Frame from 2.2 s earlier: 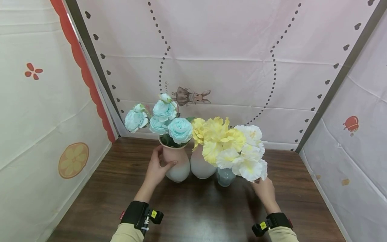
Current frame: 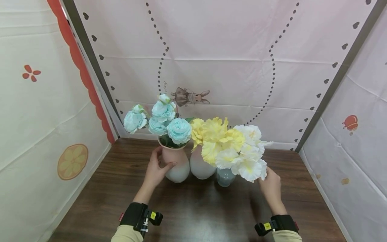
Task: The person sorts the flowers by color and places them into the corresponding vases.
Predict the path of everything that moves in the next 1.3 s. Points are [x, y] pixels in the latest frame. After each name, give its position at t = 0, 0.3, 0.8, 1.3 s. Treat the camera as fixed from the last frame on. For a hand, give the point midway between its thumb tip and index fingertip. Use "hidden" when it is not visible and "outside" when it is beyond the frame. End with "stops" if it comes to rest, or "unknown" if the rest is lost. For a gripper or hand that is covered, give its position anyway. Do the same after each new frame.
white flower with long stem: [261, 147] [278, 139] [311, 138] [328, 142]
right hand: [250, 170] [260, 162] [275, 157] [275, 157]

